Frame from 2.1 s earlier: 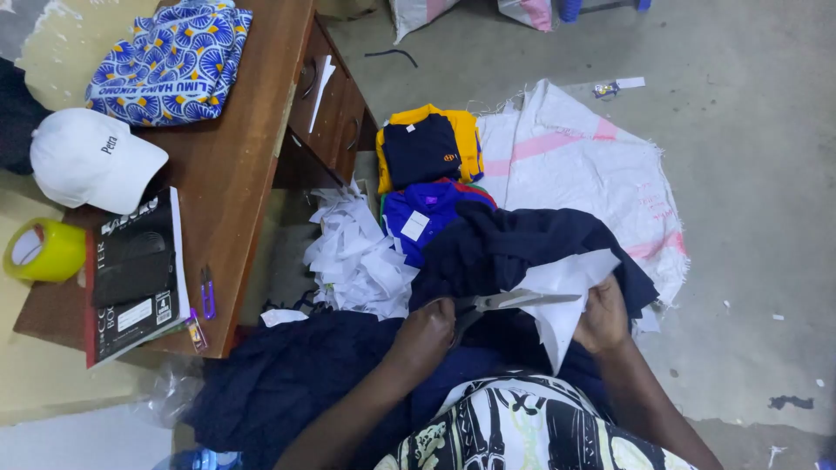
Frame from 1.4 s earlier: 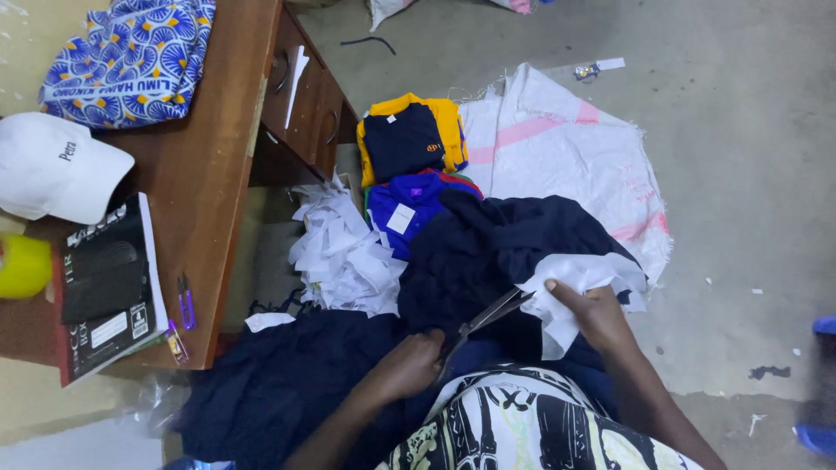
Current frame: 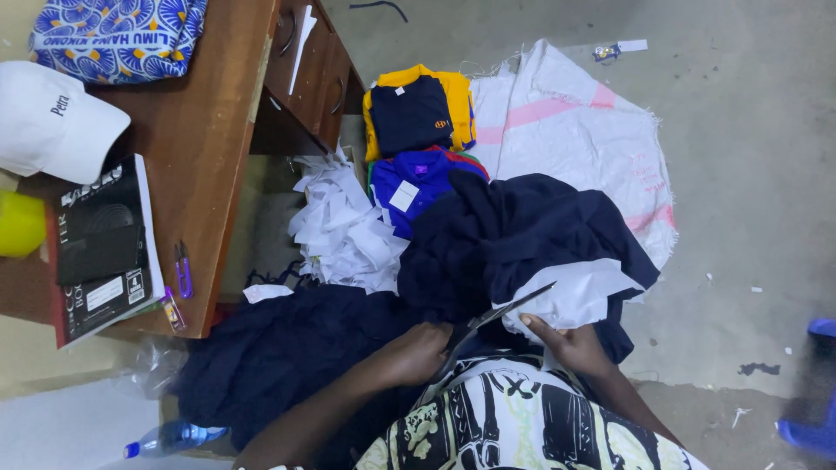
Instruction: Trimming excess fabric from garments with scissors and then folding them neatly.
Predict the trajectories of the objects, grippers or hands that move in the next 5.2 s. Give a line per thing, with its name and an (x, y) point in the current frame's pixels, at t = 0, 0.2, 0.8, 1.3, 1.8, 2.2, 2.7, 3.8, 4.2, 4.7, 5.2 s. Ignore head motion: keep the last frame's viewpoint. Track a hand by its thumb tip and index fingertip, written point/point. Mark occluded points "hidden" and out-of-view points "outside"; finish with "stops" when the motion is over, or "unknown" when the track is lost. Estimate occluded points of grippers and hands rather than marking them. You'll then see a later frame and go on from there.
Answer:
large black-handled scissors: (475, 322) (474, 327) (482, 323) (484, 316) (478, 301) (478, 289) (482, 308) (495, 205) (208, 281) (132, 311) (468, 267)
navy polo shirt: (529, 235) (529, 236) (529, 233) (528, 238) (531, 242) (531, 240) (529, 241) (533, 251) (398, 243) (304, 371) (304, 371)
white backing fabric piece: (572, 292) (569, 296) (566, 300) (553, 309) (542, 307) (548, 316) (530, 317) (555, 330) (577, 326) (538, 318) (498, 324)
left hand: (442, 353)/(444, 354) (447, 358)/(445, 360) (452, 357)/(455, 356) (456, 350)/(453, 346) (451, 325)/(446, 308) (445, 292)/(437, 286) (457, 345)/(455, 334) (511, 226)/(496, 217) (278, 264)/(255, 247) (194, 346)/(158, 335) (492, 310)/(477, 302)
right hand: (531, 324)/(527, 325) (529, 327)/(529, 315) (525, 326)/(529, 324) (521, 315)/(520, 311) (514, 290)/(507, 287) (591, 278)/(545, 274) (516, 304)/(525, 305) (555, 318)/(547, 323) (575, 283)/(574, 302) (534, 259)/(531, 268) (496, 298)/(490, 305)

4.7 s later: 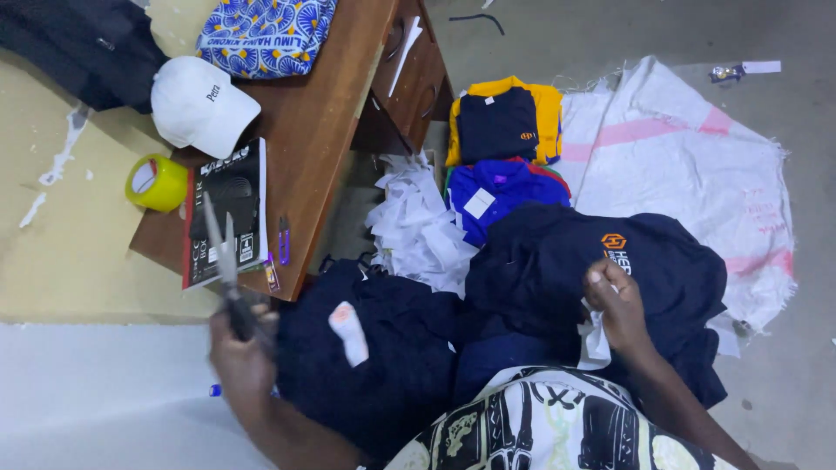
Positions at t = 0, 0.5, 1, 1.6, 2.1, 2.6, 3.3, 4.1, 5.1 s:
large black-handled scissors: (229, 281) (524, 278) (417, 220) (386, 215) (543, 297) (523, 262) (552, 279) (487, 244) (480, 235)
navy polo shirt: (594, 281) (594, 281) (612, 288) (610, 287) (597, 286) (608, 301) (600, 316) (625, 306) (591, 309)
white backing fabric piece: (593, 337) (549, 337) (429, 254) hidden hidden hidden hidden hidden hidden
white backing fabric piece: hidden hidden hidden hidden hidden hidden hidden (572, 324) (620, 308)
left hand: (273, 317)/(245, 304) (545, 323)/(529, 314) (423, 242)/(416, 244) (404, 232)/(394, 235) (531, 332)/(522, 323) (550, 314)/(533, 298) (566, 328)/(563, 315) (524, 296)/(525, 272) (517, 280)/(503, 272)
right hand: (594, 277)/(590, 285) (550, 311)/(543, 316) (650, 272)/(652, 263) (724, 281)/(723, 271) (739, 270)/(718, 265) (563, 372)/(563, 352) (561, 321)/(571, 298) (604, 346)/(609, 360) (646, 314)/(651, 313)

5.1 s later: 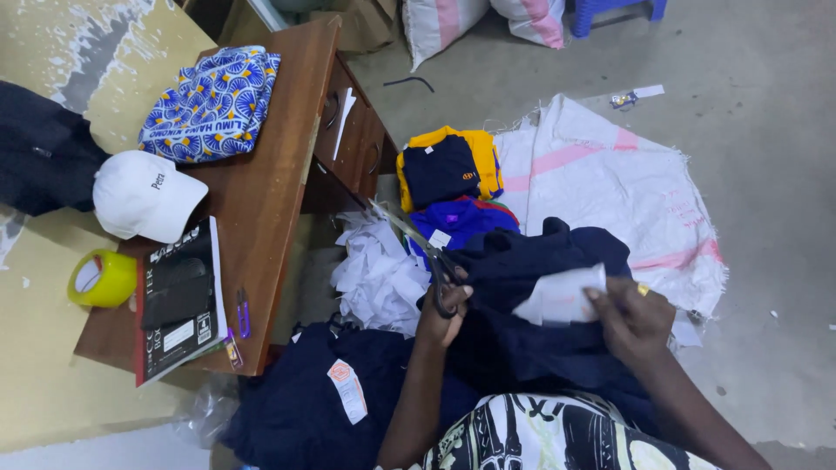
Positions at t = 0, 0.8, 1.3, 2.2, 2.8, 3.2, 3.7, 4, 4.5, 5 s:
large black-handled scissors: (431, 253) (478, 265) (480, 256) (499, 268) (491, 376) (480, 371) (493, 345) (492, 340) (497, 341) (507, 335)
navy polo shirt: (536, 300) (535, 297) (539, 299) (544, 295) (524, 284) (521, 276) (508, 272) (508, 265) stops
white backing fabric piece: (564, 295) (552, 281) (547, 297) (545, 302) (586, 277) (561, 275) (559, 273) (566, 268) stops
left hand: (473, 288)/(459, 284) (515, 302)/(513, 288) (511, 307)/(502, 287) (529, 310)/(527, 301) (485, 400)/(479, 396) (463, 418)/(450, 422) (483, 390)/(473, 387) (485, 374)/(474, 372) (488, 387)/(476, 379) (496, 381)/(487, 377)
right hand: (586, 296)/(591, 294) (586, 258)/(574, 258) (555, 299)/(582, 270) (527, 326)/(540, 322) (588, 278)/(580, 276) (567, 281)/(556, 279) (551, 282)/(544, 283) (553, 282)/(552, 284) (561, 287)/(557, 283) (560, 292)/(557, 289)

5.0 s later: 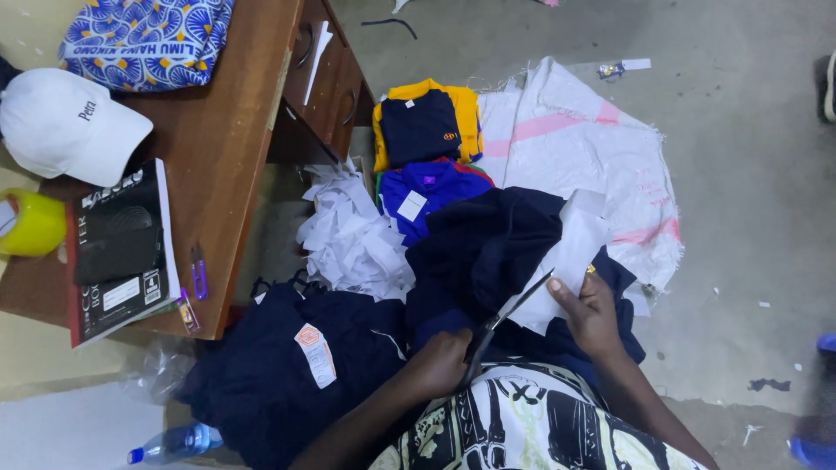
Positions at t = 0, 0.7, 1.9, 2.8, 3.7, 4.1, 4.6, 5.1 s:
large black-handled scissors: (494, 322) (501, 308) (470, 295) (471, 326) (492, 321) (490, 311) (477, 322) (480, 319)
white backing fabric piece: (564, 264) (555, 269) (544, 292) (583, 280) (568, 296) (571, 302) (612, 280) (571, 270)
left hand: (478, 367)/(469, 362) (490, 352)/(480, 345) (437, 328)/(434, 319) (437, 356)/(435, 349) (460, 355)/(458, 349) (447, 321)/(444, 317) (443, 352)/(442, 337) (454, 354)/(452, 338)
right hand: (555, 285)/(551, 282) (539, 294)/(552, 312) (570, 279)/(561, 260) (564, 291)/(564, 286) (530, 318)/(533, 319) (579, 305)/(573, 290) (588, 300)/(587, 289) (560, 291)/(565, 294)

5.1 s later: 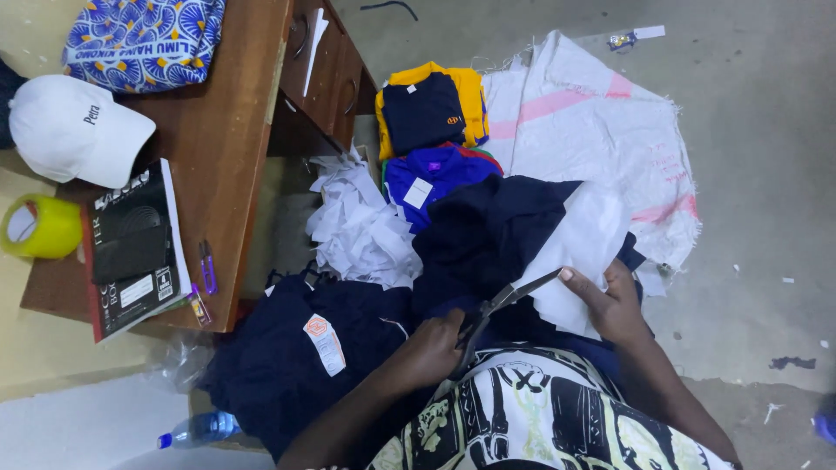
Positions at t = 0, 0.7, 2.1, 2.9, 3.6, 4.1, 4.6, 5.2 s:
large black-handled scissors: (487, 308) (489, 307) (468, 299) (472, 329) (477, 307) (516, 248) (476, 264) (304, 300)
navy polo shirt: (503, 235) (506, 238) (516, 239) (514, 243) (516, 244) (536, 244) (521, 264) (385, 298)
white backing fabric piece: (577, 255) (574, 269) (572, 326) (544, 330) (523, 329) (579, 327) (565, 347) (590, 294)
left hand: (463, 345)/(461, 328) (463, 349)/(465, 332) (429, 318)/(431, 299) (436, 370)/(435, 358) (459, 349)/(454, 346) (527, 296)/(530, 287) (514, 331)/(500, 289) (313, 348)/(295, 311)
right hand: (567, 276)/(572, 279) (559, 299)/(558, 305) (566, 290)/(537, 285) (536, 317)/(533, 308) (522, 327)/(519, 320) (582, 303)/(574, 297) (526, 326)/(521, 318) (552, 270)/(538, 260)

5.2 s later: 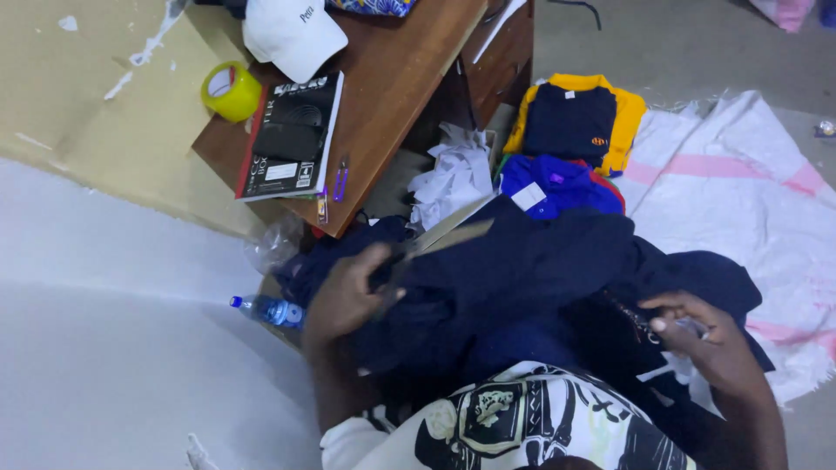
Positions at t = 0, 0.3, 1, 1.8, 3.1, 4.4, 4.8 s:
large black-handled scissors: (411, 251) (215, 240) (596, 275) (475, 167) (542, 252) (546, 254) (586, 273)
navy polo shirt: (470, 281) (381, 308) stops
navy polo shirt: (679, 307) (679, 307) (679, 307) (655, 318) (652, 337) (780, 296) (696, 319)
white backing fabric piece: (686, 366) (691, 374) (604, 336) (457, 204) hidden hidden hidden
left hand: (406, 295)/(397, 257) (222, 276)/(202, 271) (603, 333)/(597, 318) (486, 188)/(473, 189) (571, 318)/(583, 272) (583, 318)/(579, 301) (609, 322)/(589, 301)
right hand: (653, 325)/(640, 309) (662, 319)/(649, 310) (626, 335)/(626, 322) (707, 334)/(730, 325) (687, 393)/(682, 387) (622, 279)/(622, 292) (609, 321)/(613, 338)

